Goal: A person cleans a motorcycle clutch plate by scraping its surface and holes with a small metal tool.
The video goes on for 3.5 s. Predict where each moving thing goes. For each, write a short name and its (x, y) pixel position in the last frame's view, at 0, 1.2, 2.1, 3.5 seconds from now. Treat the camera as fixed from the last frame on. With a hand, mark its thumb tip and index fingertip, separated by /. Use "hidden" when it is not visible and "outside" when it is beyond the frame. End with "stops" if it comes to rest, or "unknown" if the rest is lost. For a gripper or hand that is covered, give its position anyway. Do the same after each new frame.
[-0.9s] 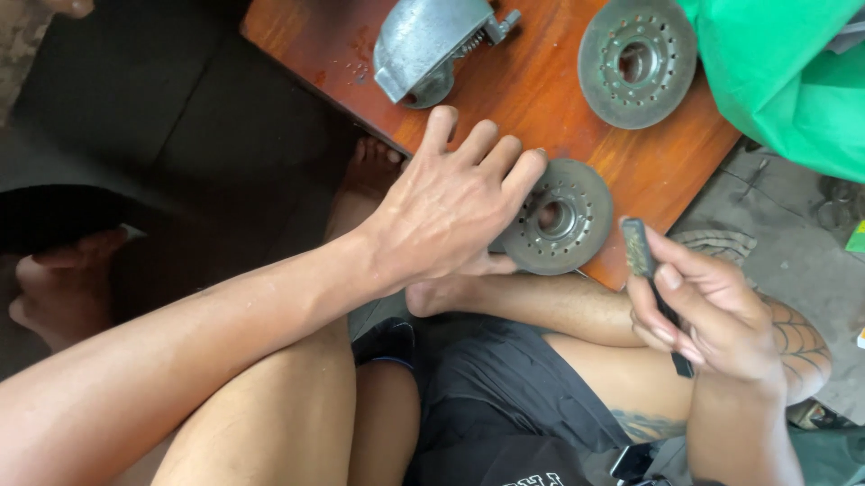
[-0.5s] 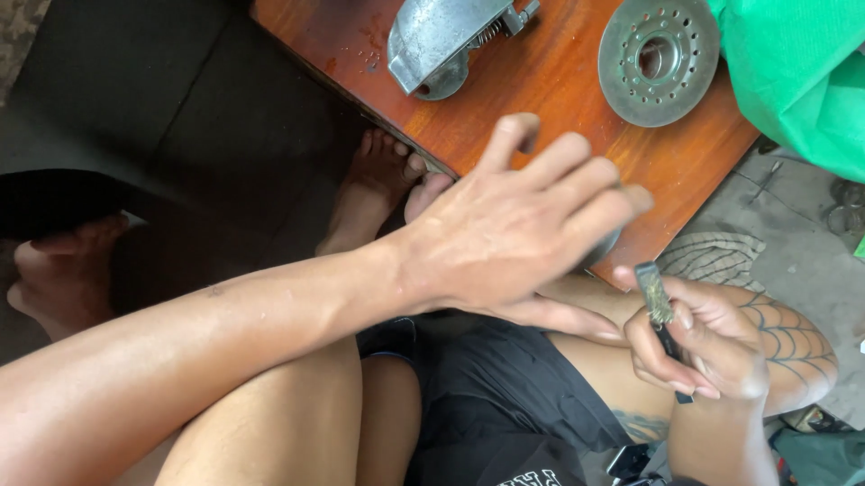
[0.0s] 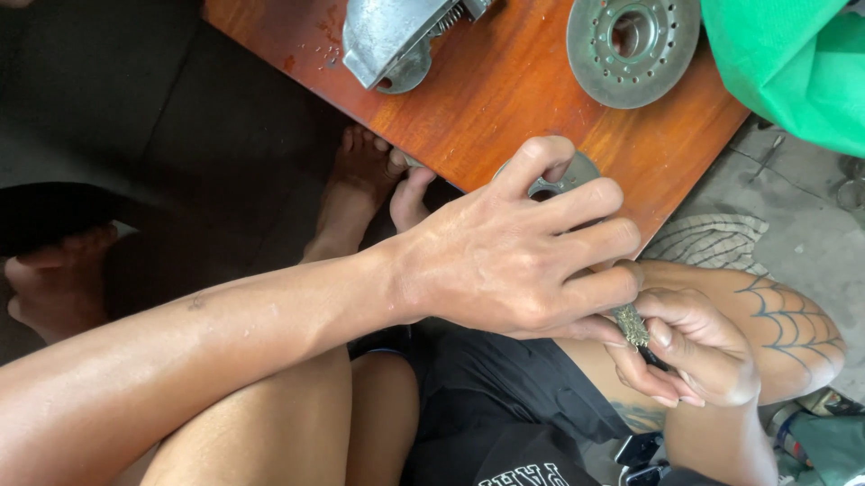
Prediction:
small black-handled wire brush: (646, 348) (640, 246) (627, 198) (631, 223)
left hand: (628, 324)/(602, 272) (573, 250)/(561, 101) (572, 262)/(560, 128) (563, 265)/(559, 130)
right hand: (656, 330)/(624, 311) (636, 257)/(636, 224) (622, 207)/(618, 177) (626, 230)/(627, 199)

